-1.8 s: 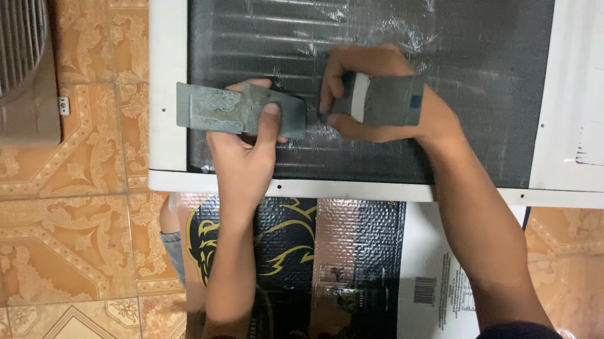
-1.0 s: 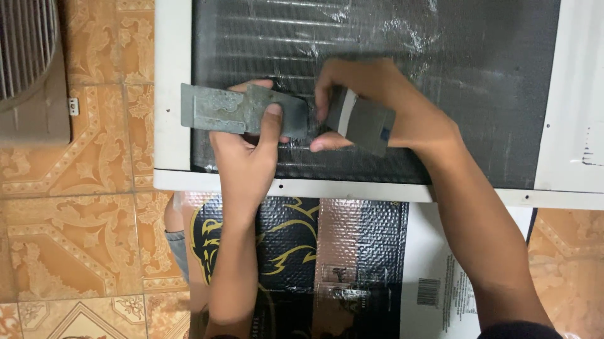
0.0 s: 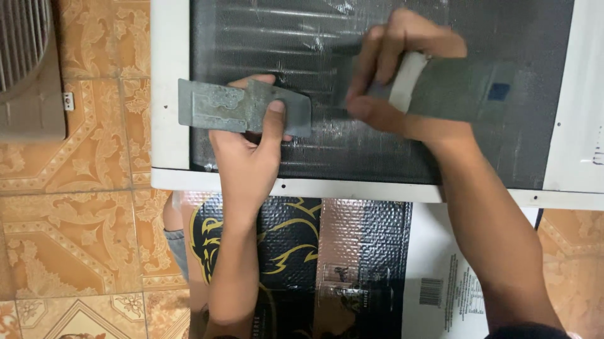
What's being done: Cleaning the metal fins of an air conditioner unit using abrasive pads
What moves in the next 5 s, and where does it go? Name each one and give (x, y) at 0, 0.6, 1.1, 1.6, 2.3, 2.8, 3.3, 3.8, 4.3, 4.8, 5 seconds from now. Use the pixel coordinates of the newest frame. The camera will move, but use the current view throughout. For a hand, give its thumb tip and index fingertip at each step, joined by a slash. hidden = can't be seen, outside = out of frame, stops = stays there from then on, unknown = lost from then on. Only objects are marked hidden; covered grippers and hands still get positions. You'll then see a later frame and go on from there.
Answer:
gray scraper plate with white band and blue mark: (427, 87) (393, 107) (379, 122) (394, 110) (390, 116) (392, 130) (407, 106) (397, 110) (393, 108) (377, 105) (418, 80)
right hand: (343, 108)/(391, 81) (325, 131)/(356, 103) (322, 150)/(348, 122) (325, 141)/(351, 117) (333, 138)/(349, 119) (349, 178)/(345, 140) (336, 150)/(347, 110) (337, 139)/(338, 114) (332, 138)/(333, 109) (325, 146)/(313, 59) (332, 116)/(339, 33)

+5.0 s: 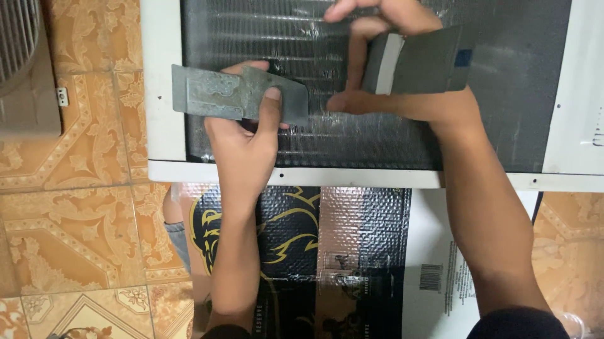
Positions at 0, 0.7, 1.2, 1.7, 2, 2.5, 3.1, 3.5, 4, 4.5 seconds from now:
worn gray-green metal scraper plate: (241, 94) (262, 98) (265, 98) (265, 98) (265, 98) (263, 98) (265, 99) (268, 102) stops
gray scraper plate with white band and blue mark: (412, 63) (387, 87) (399, 87) (395, 95) (394, 99) (419, 84) (401, 99) (395, 103) stops
left hand: (274, 95)/(263, 69) (299, 103)/(283, 70) (300, 105)/(285, 69) (300, 102)/(286, 69) (302, 103)/(289, 70) (303, 104)/(287, 71) (303, 106)/(289, 74) (303, 110)/(290, 74) stops
right hand: (326, 103)/(330, 14) (325, 124)/(316, 80) (337, 122)/(333, 86) (339, 130)/(331, 94) (342, 151)/(338, 112) (347, 129)/(354, 95) (343, 136)/(343, 114) (342, 146)/(342, 121) (347, 152)/(345, 124) (347, 156)/(340, 125)

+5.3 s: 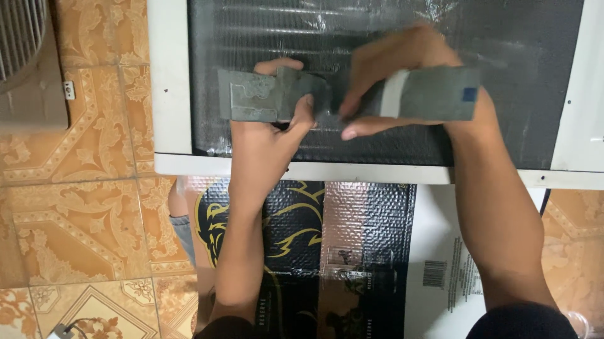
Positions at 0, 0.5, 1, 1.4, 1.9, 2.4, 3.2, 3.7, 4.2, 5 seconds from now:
worn gray-green metal scraper plate: (276, 95) (274, 97) (275, 98) (248, 94) (251, 92) (252, 93) (253, 93) (255, 94) (255, 94) (254, 100)
gray scraper plate with white band and blue mark: (410, 94) (398, 102) (414, 93) (401, 101) (394, 106) (384, 131) (415, 91) (398, 90) (393, 90) (412, 73)
left hand: (307, 104)/(300, 69) (305, 106)/(299, 70) (306, 110)/(298, 74) (283, 95)/(273, 62) (286, 95)/(273, 63) (285, 97)/(275, 66) (285, 98)/(275, 66) (285, 99)/(277, 68) (286, 98)/(276, 66) (285, 102)/(278, 75)
right hand: (351, 143)/(350, 113) (351, 152)/(347, 124) (352, 142)/(347, 103) (345, 150)/(344, 118) (343, 155)/(340, 122) (341, 170)/(331, 144) (345, 140)/(347, 90) (338, 121)/(327, 83) (337, 121)/(326, 84) (346, 114)/(341, 77)

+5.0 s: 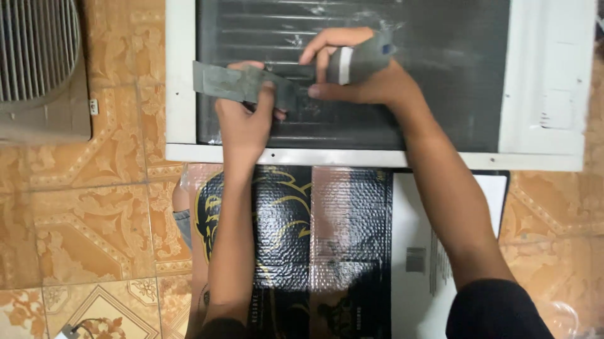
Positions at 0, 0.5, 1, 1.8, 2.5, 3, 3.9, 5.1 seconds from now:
worn gray-green metal scraper plate: (245, 87) (244, 93) (213, 139) (140, 197) (167, 174) (324, 114) (336, 111) (347, 114)
gray scraper plate with white band and blue mark: (357, 62) (447, 190) (399, 224) (455, 246) (435, 228) (443, 137) (441, 122) (441, 116)
left hand: (269, 89)/(262, 68) (267, 94)/(265, 74) (241, 128)/(225, 107) (166, 193)/(156, 172) (189, 165)/(179, 144) (345, 111)/(342, 90) (357, 112)/(358, 93) (374, 117)/(362, 91)
right hand: (314, 97)/(305, 65) (399, 178)/(427, 141) (376, 210)/(382, 191) (443, 227)/(448, 190) (419, 209)/(425, 184) (420, 117)/(418, 110) (446, 111)/(454, 79) (433, 107)/(440, 88)

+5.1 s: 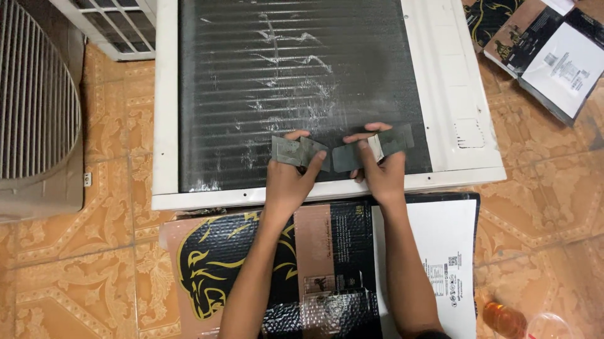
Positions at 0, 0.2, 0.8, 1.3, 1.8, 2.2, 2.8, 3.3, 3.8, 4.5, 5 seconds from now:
gray scraper plate with white band and blue mark: (374, 148) (373, 148) (372, 152) (365, 152) (368, 152) (361, 151) (387, 148) (399, 145) (385, 146) (387, 146) (390, 147)
left hand: (321, 153)/(311, 136) (323, 153)/(310, 136) (322, 158)/(309, 136) (319, 161)/(312, 137) (322, 162)/(316, 144) (325, 164)/(312, 144) (314, 153)/(305, 140) stops
right hand: (366, 142)/(368, 128) (357, 144)/(363, 127) (353, 157)/(357, 138) (350, 155)/(342, 147) (350, 155)/(349, 140) (344, 147)/(343, 143) (368, 138)/(361, 137) (379, 134)/(369, 134) (370, 135)/(357, 136) (372, 135)/(354, 134) (375, 139)/(360, 137)

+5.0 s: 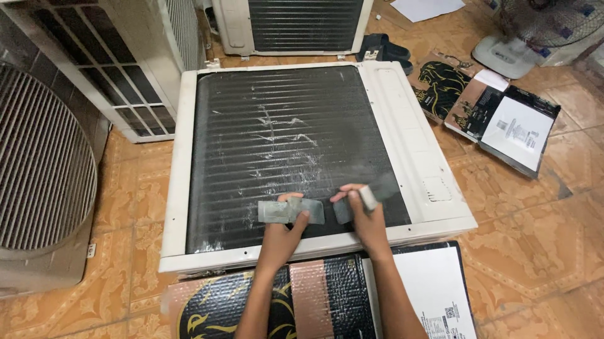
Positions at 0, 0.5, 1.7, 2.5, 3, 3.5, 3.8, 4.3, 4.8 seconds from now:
worn gray-green metal scraper plate: (291, 211) (287, 211) (293, 213) (174, 129) (204, 128) (223, 136) (226, 136) (226, 138) (231, 141)
gray scraper plate with white band and blue mark: (365, 199) (366, 199) (357, 200) (343, 208) (345, 206) (295, 141) (286, 130) (280, 133) (281, 137)
left hand: (304, 210)/(301, 197) (302, 211)/(301, 198) (307, 213)/(308, 200) (181, 117)/(171, 117) (219, 123)/(211, 113) (238, 142)/(241, 130) (241, 145)/(241, 132) stops
right hand: (352, 193)/(340, 192) (349, 192)/(340, 193) (357, 192)/(355, 177) (336, 199)/(329, 193) (334, 198)/(329, 195) (273, 139)/(276, 143) (274, 126)/(285, 122) (270, 131)/(276, 122) (273, 132)/(278, 124)

